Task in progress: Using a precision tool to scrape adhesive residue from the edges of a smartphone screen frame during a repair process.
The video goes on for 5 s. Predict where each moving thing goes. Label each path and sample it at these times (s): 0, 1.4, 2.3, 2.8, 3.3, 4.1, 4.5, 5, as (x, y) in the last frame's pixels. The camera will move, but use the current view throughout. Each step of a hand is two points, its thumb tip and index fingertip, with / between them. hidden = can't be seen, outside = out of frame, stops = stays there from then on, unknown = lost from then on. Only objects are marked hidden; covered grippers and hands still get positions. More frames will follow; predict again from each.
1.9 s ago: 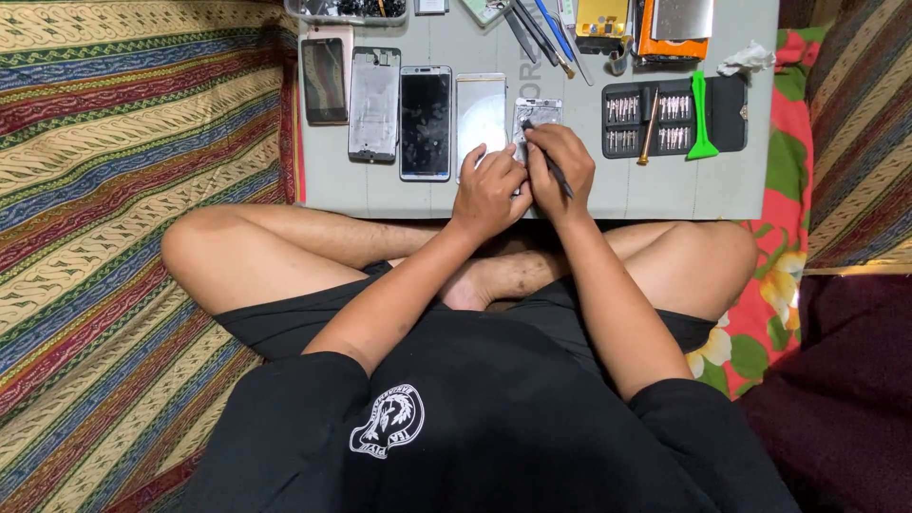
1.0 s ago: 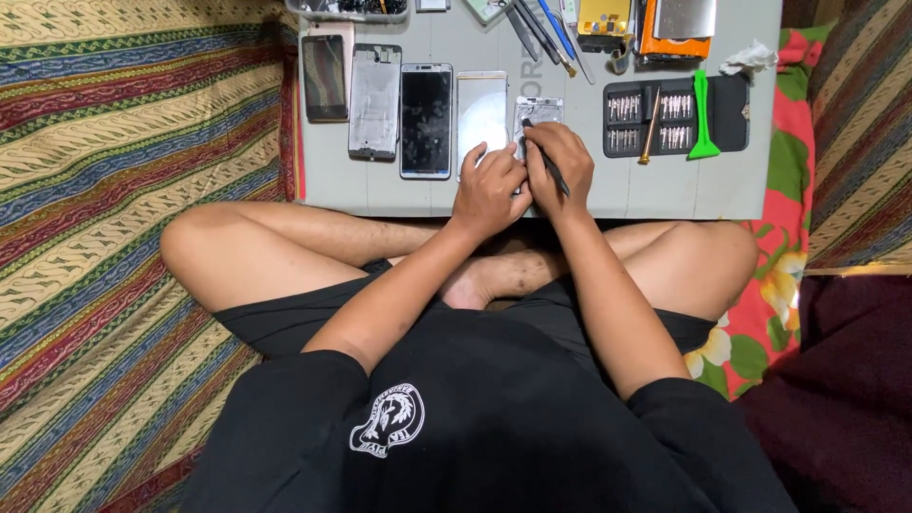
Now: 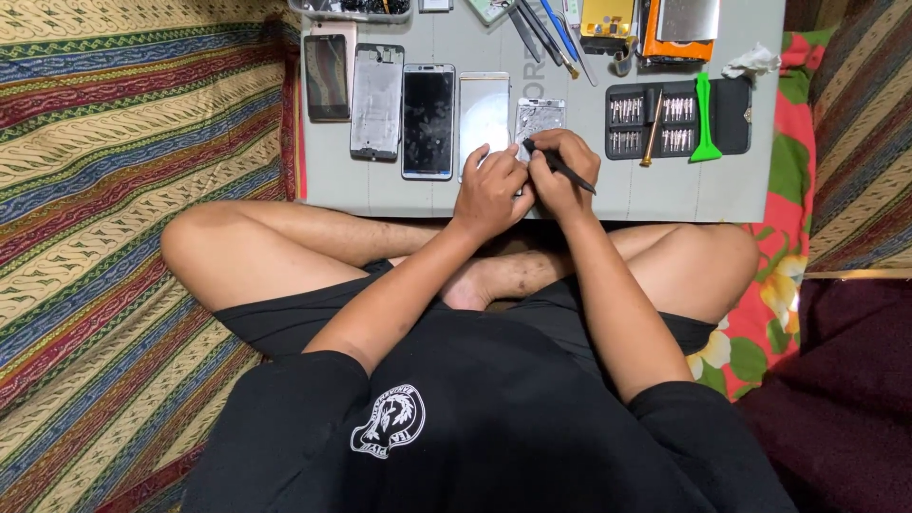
right hand: (535, 149)/(536, 148) (555, 134)/(554, 134) (553, 132)/(552, 131) (547, 148)/(545, 148) (540, 154)/(539, 152) (534, 157)/(543, 159) stops

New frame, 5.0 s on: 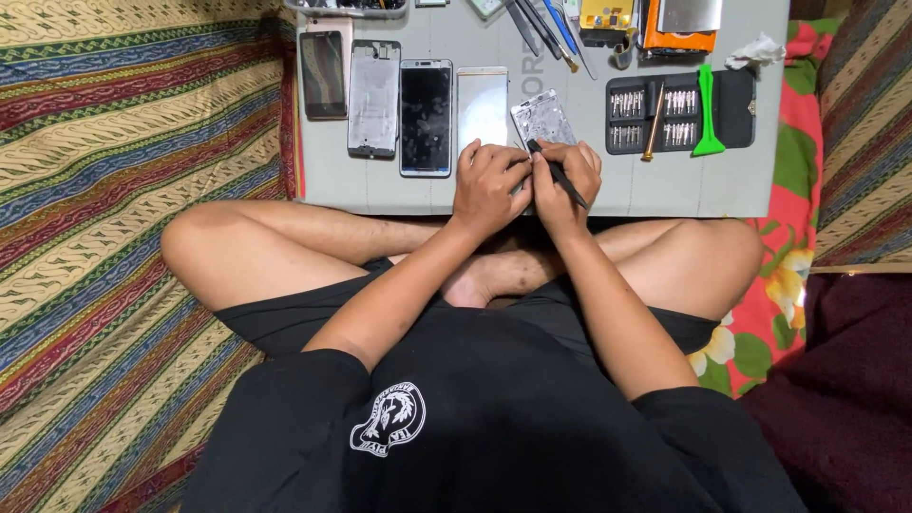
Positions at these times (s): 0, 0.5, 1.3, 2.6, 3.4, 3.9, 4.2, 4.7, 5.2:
right hand: (535, 152)/(542, 158) (533, 150)/(540, 156) (530, 150)/(537, 155) (536, 156)/(539, 158) (533, 157)/(531, 157) (533, 158)/(531, 158) (533, 156)/(530, 158) (529, 152)/(526, 149) (530, 154)/(527, 150)

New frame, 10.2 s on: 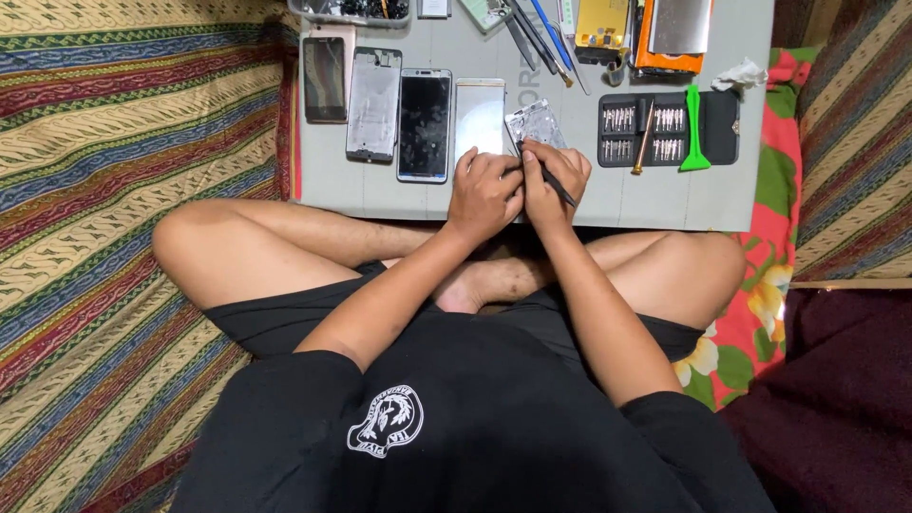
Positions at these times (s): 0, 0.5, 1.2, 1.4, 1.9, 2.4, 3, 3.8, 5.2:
black precision scraper tool: (547, 174) (546, 175) (546, 174) (550, 176) (580, 174) (566, 178) (553, 182) stops
left hand: (521, 184)/(518, 181) (523, 183)/(517, 179) (522, 187)/(517, 181) (518, 189)/(518, 180) (527, 178)/(521, 128) (532, 180)/(524, 136) (526, 182)/(520, 128) (526, 183)/(520, 131) (527, 184)/(522, 145)
right hand: (524, 150)/(523, 147) (521, 148)/(521, 144) (521, 147)/(520, 144) (522, 159)/(525, 151) (555, 164)/(546, 162) (548, 164)/(549, 158) (536, 168)/(537, 165) stops

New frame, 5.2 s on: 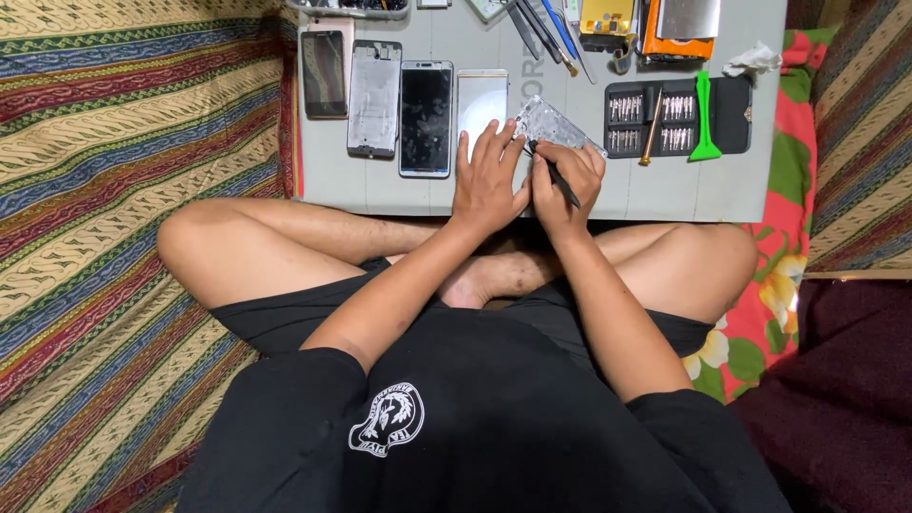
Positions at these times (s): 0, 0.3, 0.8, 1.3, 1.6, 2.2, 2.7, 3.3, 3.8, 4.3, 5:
black precision scraper tool: (554, 174) (559, 171) (559, 172) (567, 168) (568, 170) (564, 171) (560, 173) (564, 173) (563, 172) (566, 162) (549, 103)
right hand: (535, 154)/(536, 154) (540, 150)/(541, 151) (539, 151)/(541, 151) (545, 150)/(543, 148) (545, 152)/(544, 151) (542, 153)/(540, 154) (535, 154)/(535, 152) (536, 153)/(535, 151) (537, 156)/(548, 149) (543, 156)/(538, 152) (537, 127)/(546, 116)

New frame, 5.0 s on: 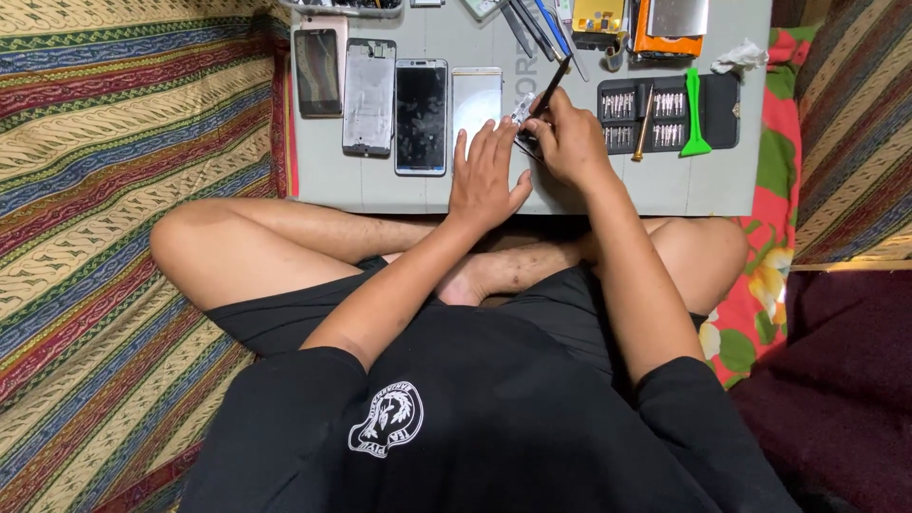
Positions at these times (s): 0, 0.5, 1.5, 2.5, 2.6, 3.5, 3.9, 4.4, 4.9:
black precision scraper tool: (546, 98) (552, 94) (569, 96) (556, 178) (553, 179) (544, 179) (545, 176) stops
right hand: (534, 123)/(543, 112) (540, 124)/(544, 110) (546, 123)/(550, 111) (538, 155)/(545, 161) (536, 156)/(541, 161) (526, 153)/(533, 163) stops

